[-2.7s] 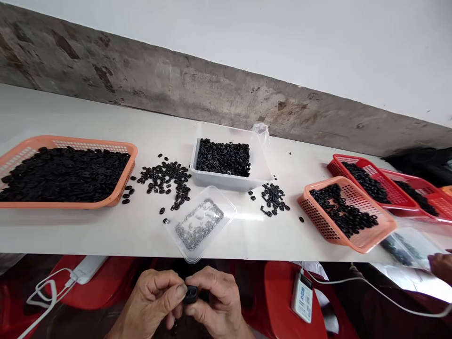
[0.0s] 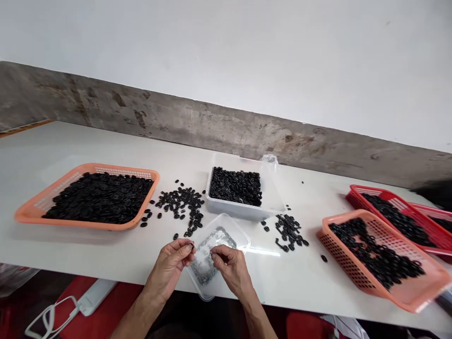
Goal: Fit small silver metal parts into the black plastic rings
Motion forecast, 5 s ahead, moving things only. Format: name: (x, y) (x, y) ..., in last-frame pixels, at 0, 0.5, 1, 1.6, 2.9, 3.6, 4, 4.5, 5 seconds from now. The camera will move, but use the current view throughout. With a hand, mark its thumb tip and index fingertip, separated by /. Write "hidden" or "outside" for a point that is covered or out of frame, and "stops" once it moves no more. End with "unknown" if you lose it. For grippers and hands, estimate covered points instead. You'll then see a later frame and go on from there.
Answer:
black plastic ring: (192, 247) (205, 267) (200, 276) (198, 283) (201, 287) (202, 288) (208, 296) (216, 306) (217, 309)
small silver metal part: (211, 251) (210, 268) (204, 276) (200, 285) (204, 289) (205, 290) hidden hidden hidden
left hand: (192, 243)/(192, 243) (207, 266)/(206, 264) (202, 275)/(200, 272) (200, 283)/(200, 281) (200, 286)/(202, 287) (202, 287)/(204, 288) unknown
right hand: (215, 253)/(209, 257) (217, 274)/(210, 277) (211, 280)/(206, 288) (206, 287)/(199, 288) (210, 290)/(203, 297) (211, 294)/(204, 298) (217, 311)/(211, 312) (224, 315)/(217, 315) (224, 314)/(220, 315)

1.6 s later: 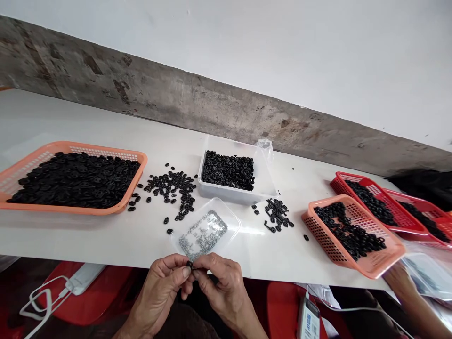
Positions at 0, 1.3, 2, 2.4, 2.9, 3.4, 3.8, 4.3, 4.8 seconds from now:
black plastic ring: (189, 266) (193, 270) (194, 270) (199, 277) (207, 286) (208, 288) (206, 283) (174, 277) (126, 262)
small silver metal part: (192, 267) (196, 271) (197, 272) hidden hidden hidden (210, 284) (177, 278) (129, 261)
right hand: (198, 269)/(191, 271) (202, 272)/(195, 278) (203, 275)/(196, 278) (209, 291)/(203, 291) (215, 294)/(208, 295) (216, 292)/(211, 294) (211, 289)/(210, 277) (202, 257)/(197, 252) (153, 202)/(154, 199)

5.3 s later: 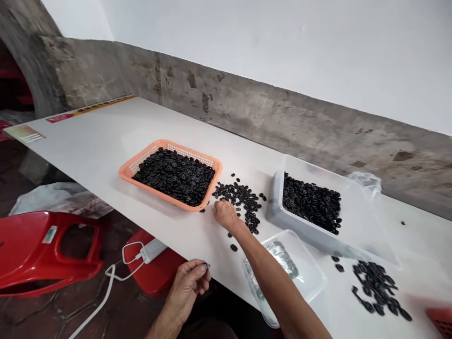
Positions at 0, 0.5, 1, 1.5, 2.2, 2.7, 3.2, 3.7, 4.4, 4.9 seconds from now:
black plastic ring: (206, 266) (228, 305) outside outside outside outside outside outside outside outside
small silver metal part: (208, 266) (233, 309) outside outside outside outside outside outside hidden hidden
left hand: (207, 262)/(207, 266) (232, 303)/(234, 296) outside outside outside outside outside outside outside outside
right hand: (211, 209)/(212, 206) (241, 303)/(235, 306) outside outside outside outside outside outside outside outside

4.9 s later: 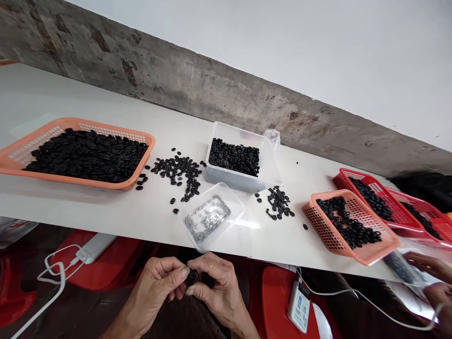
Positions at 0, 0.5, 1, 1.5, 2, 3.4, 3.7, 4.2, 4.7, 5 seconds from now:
black plastic ring: (191, 276) (195, 274) (195, 274) (197, 278) (195, 281) (194, 284) (190, 272) (133, 208) hidden hidden
black plastic oval shell: (193, 277) (197, 275) (197, 276) (199, 279) (196, 281) (195, 285) (191, 272) (134, 208) hidden hidden
left hand: (191, 267)/(188, 285) (194, 264)/(190, 289) (197, 269)/(194, 284) (197, 265)/(193, 292) (194, 278)/(190, 293) (192, 282)/(194, 297) (189, 273)/(189, 281) (131, 209)/(132, 215) (127, 186)/(129, 185) (154, 198)/(156, 199)
right hand: (185, 295)/(186, 266) (187, 291)/(190, 268) (185, 295)/(190, 266) (189, 295)/(191, 266) (185, 295)/(188, 269) (186, 298)/(189, 275) (186, 286)/(193, 251) unknown

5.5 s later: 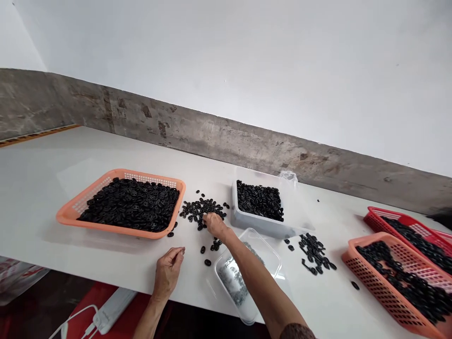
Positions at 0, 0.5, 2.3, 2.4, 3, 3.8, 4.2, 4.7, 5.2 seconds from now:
black plastic ring: hidden hidden (212, 293) (216, 293) (249, 287) (248, 279) (247, 277) (255, 288) (253, 291)
small silver metal part: hidden hidden hidden hidden (259, 277) (254, 285) (252, 278) (261, 288) (255, 292)
left hand: (185, 250)/(186, 250) (185, 250)/(185, 250) (217, 297)/(211, 284) (223, 296)/(216, 286) (251, 285)/(251, 291) (250, 277)/(249, 276) (249, 276)/(248, 277) (254, 287)/(254, 292) (254, 291)/(255, 294)

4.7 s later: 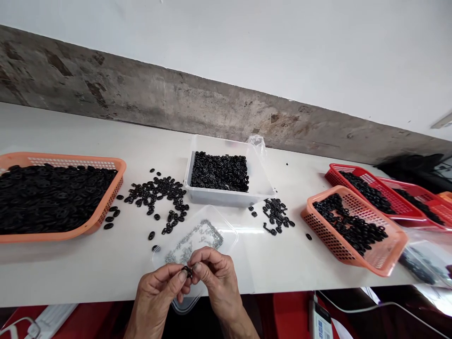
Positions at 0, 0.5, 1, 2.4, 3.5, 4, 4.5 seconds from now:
black plastic ring: (187, 271) (185, 275) (183, 275) (113, 274) (166, 317) (163, 325) (158, 322)
small silver metal part: (191, 271) (188, 275) (186, 276) (118, 269) (173, 315) (169, 323) (164, 321)
black plastic oval shell: hidden hidden hidden hidden (189, 305) (179, 315) (170, 318)
left hand: (188, 270)/(191, 272) (187, 274)/(192, 274) (185, 275)/(192, 276) (113, 271)/(119, 269) (174, 311)/(176, 308) (171, 319)/(172, 317) (164, 318)/(168, 321)
right hand: (195, 263)/(191, 267) (192, 268)/(188, 271) (187, 271)/(186, 283) unknown

